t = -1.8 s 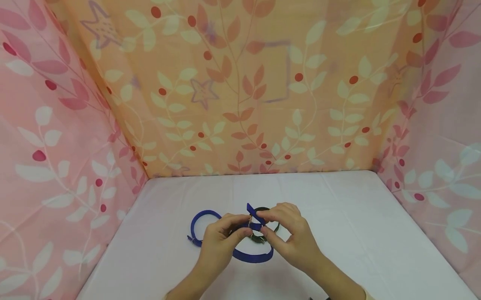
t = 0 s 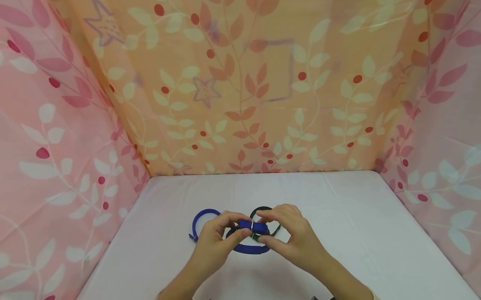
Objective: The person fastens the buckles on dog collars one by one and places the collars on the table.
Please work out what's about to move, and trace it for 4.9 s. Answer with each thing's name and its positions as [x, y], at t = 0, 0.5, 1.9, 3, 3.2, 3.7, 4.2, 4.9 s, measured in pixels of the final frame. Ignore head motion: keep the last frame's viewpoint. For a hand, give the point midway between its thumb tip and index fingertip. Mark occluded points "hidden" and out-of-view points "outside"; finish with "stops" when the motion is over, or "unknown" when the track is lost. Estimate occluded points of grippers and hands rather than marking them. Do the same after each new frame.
left hand: [249, 227] [241, 219] [252, 224] [257, 230] [258, 231] [254, 226] [256, 228] [256, 230]

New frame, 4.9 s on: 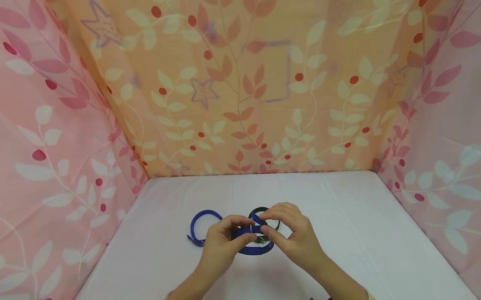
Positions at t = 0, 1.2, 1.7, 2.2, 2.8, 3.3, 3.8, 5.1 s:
blue dog collar with metal buckle: [253, 238] [246, 243] [246, 244] [244, 235] [250, 227] [253, 224] [252, 220] [259, 224]
left hand: [254, 230] [253, 232] [255, 234] [244, 225] [238, 219] [233, 221] [234, 219] [241, 222]
right hand: [261, 225] [263, 235] [261, 238] [263, 226] [264, 232] [270, 226] [270, 227] [271, 219]

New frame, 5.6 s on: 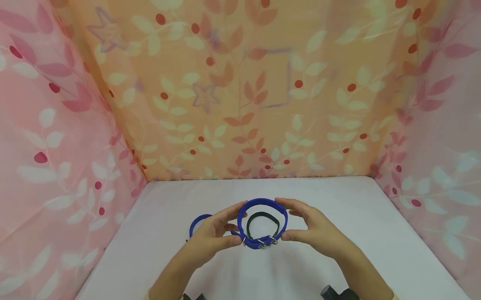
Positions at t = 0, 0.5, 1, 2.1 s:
blue dog collar with metal buckle: [262, 223] [287, 218] [301, 217] [307, 225]
left hand: [245, 221] [269, 216] [286, 216] [294, 224]
right hand: [276, 219] [301, 218] [315, 217] [320, 225]

